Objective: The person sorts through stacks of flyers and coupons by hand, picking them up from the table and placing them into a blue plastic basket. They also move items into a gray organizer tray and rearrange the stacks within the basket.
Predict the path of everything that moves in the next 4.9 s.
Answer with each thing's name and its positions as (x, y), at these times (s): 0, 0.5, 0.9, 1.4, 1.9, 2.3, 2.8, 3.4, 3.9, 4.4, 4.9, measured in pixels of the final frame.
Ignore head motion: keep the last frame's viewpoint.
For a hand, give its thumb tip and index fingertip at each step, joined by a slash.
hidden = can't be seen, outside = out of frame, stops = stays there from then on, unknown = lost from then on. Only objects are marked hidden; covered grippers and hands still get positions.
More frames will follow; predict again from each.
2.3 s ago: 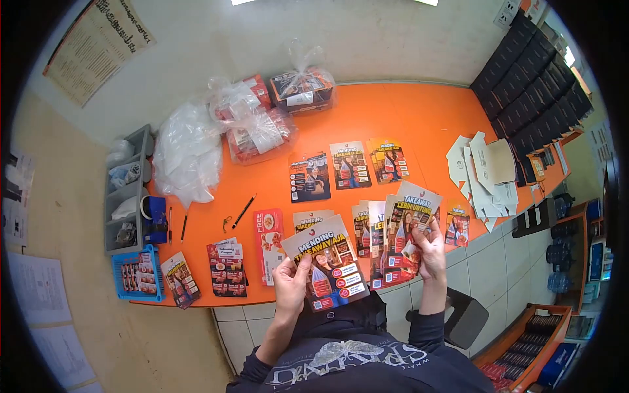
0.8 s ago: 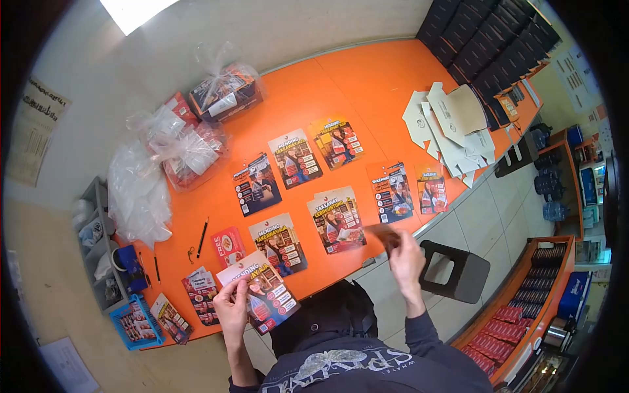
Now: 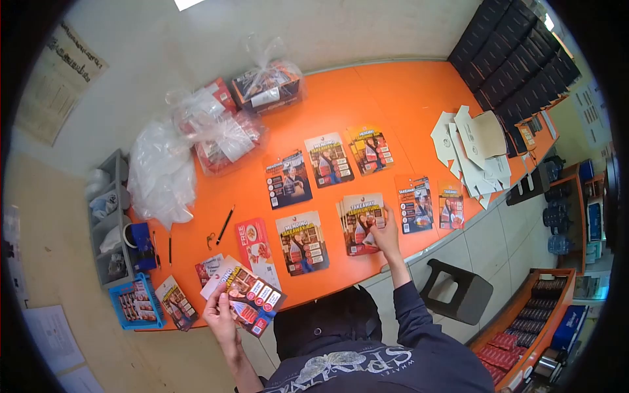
brown 'Takeaway Lebih Untung' flyers: (365, 224) (387, 227) (387, 236) (375, 226) (365, 225) stops
'Mending Takeaway' flyers: (246, 296) (233, 301) (240, 295) (249, 289) (223, 312) (210, 311) (179, 307) (180, 302) (175, 315) (191, 306) (214, 287)
second bunch of 'Mending Takeaway' flyers: (176, 303) (176, 303) (176, 303) (176, 303) (176, 303) (176, 303) (172, 296) (174, 298) (162, 314) (183, 306) (205, 288)
left hand: (223, 293)/(223, 284) (211, 297)/(210, 288) (219, 291)/(216, 281) (235, 288)/(229, 279) (214, 313)/(200, 297) (174, 319)/(158, 312) (178, 314)/(159, 303) (160, 320)/(150, 311) (147, 320)/(150, 315) (149, 313)/(150, 306) (158, 310)/(139, 306)
right hand: (375, 226)/(384, 202) (393, 237)/(405, 217) (396, 246)/(405, 228) (385, 230)/(393, 212) (238, 293)/(239, 277) (206, 302)/(206, 293) (175, 296)/(181, 283) (176, 290)/(179, 285) (172, 300)/(174, 294) (190, 291)/(192, 280) (215, 273)/(218, 257)

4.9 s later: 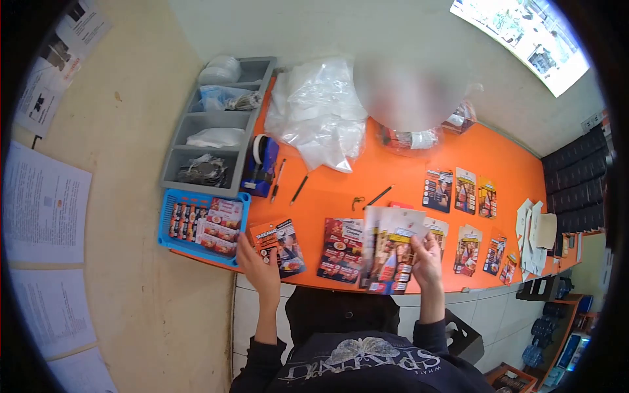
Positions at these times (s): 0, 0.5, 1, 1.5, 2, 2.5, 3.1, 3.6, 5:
'Mending Takeaway' flyers: (394, 251) (431, 247) (416, 255) (431, 249) (446, 250) (412, 258) (399, 268) (440, 287) (429, 244)
second bunch of 'Mending Takeaway' flyers: (371, 248) (366, 242) (390, 248) (415, 240) (435, 242) (393, 249) hidden hidden hidden
left hand: (276, 248)/(250, 234) (353, 249)/(367, 253) (392, 254)/(390, 247) (377, 246)/(389, 252) (306, 258)/(290, 244) (376, 257)/(369, 240) (406, 270)/(404, 258) (406, 256)/(404, 240) (276, 261)/(251, 251)
right hand: (415, 238)/(416, 225) (449, 232)/(446, 224) (439, 237)/(436, 229) (455, 237)/(456, 228) (469, 237)/(468, 226) (441, 239)/(439, 227) (428, 259)/(429, 250) (454, 295)/(456, 287) (274, 251)/(296, 222)

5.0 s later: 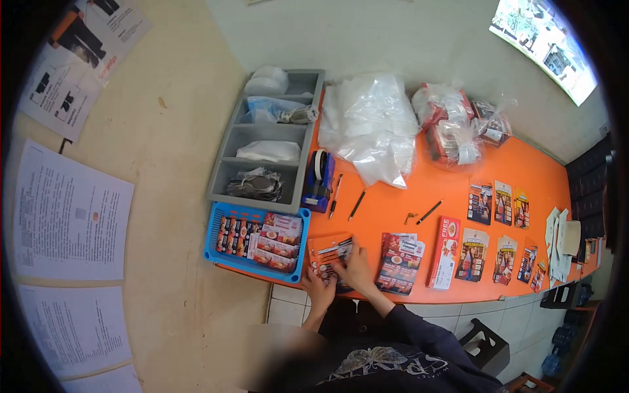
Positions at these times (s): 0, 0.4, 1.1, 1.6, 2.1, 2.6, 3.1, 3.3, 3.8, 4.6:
stack of orange 'Takeaway' flyers: (332, 259) (331, 261) (331, 263) (340, 263) (350, 265) (351, 262) (353, 289) (354, 291) (358, 278) (348, 316)
left hand: (333, 276)/(307, 266) (331, 281)/(306, 265) (325, 287)/(310, 268) (322, 272)/(314, 257) (350, 273)/(337, 253) (351, 268)/(340, 249) (355, 275)/(353, 263) (354, 283)/(352, 278) (354, 270)/(354, 270) (345, 307)/(350, 294)
right hand: (334, 266)/(357, 237) (325, 262)/(347, 246) (326, 268)/(338, 252) (338, 268)/(347, 246) (349, 274)/(361, 253) (353, 270)/(363, 251) (355, 292)/(372, 269) (356, 299)/(370, 279) (374, 274)/(384, 261) (371, 297)/(371, 294)

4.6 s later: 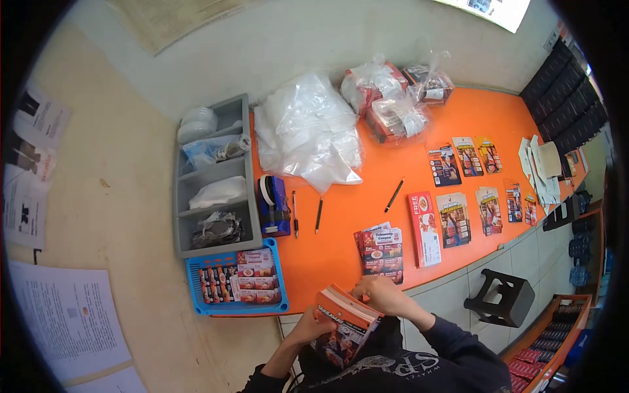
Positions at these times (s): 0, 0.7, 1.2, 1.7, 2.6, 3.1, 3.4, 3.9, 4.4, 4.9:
stack of orange 'Takeaway' flyers: (345, 327) (336, 346) (339, 354) (341, 357) (344, 355) (348, 359) (336, 354) (312, 349) (303, 328) (329, 337)
left hand: (336, 322)/(337, 307) (332, 341)/(335, 325) (336, 352)/(338, 329) (338, 354)/(339, 334) (342, 354)/(329, 320) (346, 358)/(328, 333) (336, 355)/(311, 341) (300, 335)/(294, 330) (283, 322)/(286, 312) (326, 339)/(317, 317)
right hand: (360, 303)/(359, 300) (365, 326)/(360, 332) (380, 314)/(381, 320) (349, 304)/(356, 321) (347, 342)/(343, 313) (341, 353)/(338, 330) (356, 356)/(356, 329) (341, 371)/(349, 369) (367, 302)/(360, 274) (343, 325)/(331, 296)

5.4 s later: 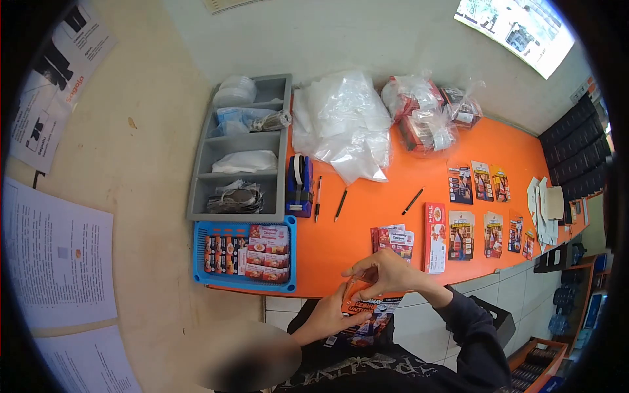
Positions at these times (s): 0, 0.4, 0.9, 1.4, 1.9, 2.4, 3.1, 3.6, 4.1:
stack of orange 'Takeaway' flyers: (366, 316) (373, 315) (366, 307) (367, 296) (290, 178) (270, 72) (264, 68) (267, 84) (267, 84)
left hand: (369, 316)/(355, 283) (378, 311)/(360, 276) (347, 299)/(346, 286) (345, 291)/(339, 281) (263, 194)/(253, 177) (214, 202)/(216, 199) (212, 223)/(213, 222) (206, 274)/(199, 259) (105, 380)/(80, 332)
right hand: (360, 297)/(353, 278) (358, 302)/(356, 278) (384, 289)/(383, 274) (381, 298)/(379, 286) (300, 169)/(298, 147) (274, 73)/(278, 61) (264, 67)/(275, 60) (263, 90)/(264, 72) (225, 263)/(216, 232)

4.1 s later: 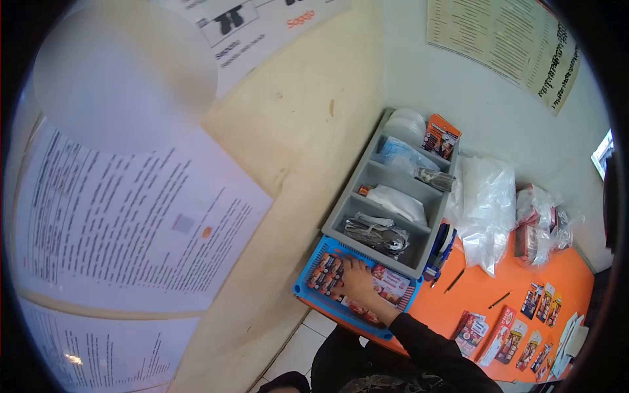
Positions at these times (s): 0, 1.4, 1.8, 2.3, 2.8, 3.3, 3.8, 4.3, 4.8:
stack of black and orange coupons: (327, 274) (328, 277) (327, 278) (325, 277) (447, 307) (438, 321) (425, 326) (423, 326) (461, 324)
stack of pink and white coupons: (385, 289) (385, 289) (385, 289) (385, 289) (383, 295) (394, 303) (387, 304) stops
blue plastic basket: (357, 286) (357, 286) (357, 286) (357, 286) (357, 286) (372, 293) (367, 292) (370, 293) (375, 296)
left hand: outside (335, 315)/(317, 302) (335, 315)/(317, 302) (336, 316)/(317, 302) (384, 295)/(369, 277) (400, 303)/(378, 281) (392, 297)/(375, 287) (391, 298)/(388, 289) (385, 301)/(386, 289)
right hand: (336, 288)/(345, 256) (331, 288)/(341, 257) (330, 287)/(342, 260) (333, 281)/(328, 269) (449, 310)/(459, 311) (439, 322)/(451, 318) (424, 322)/(437, 316) (424, 322)/(438, 313) (460, 327)/(469, 322)

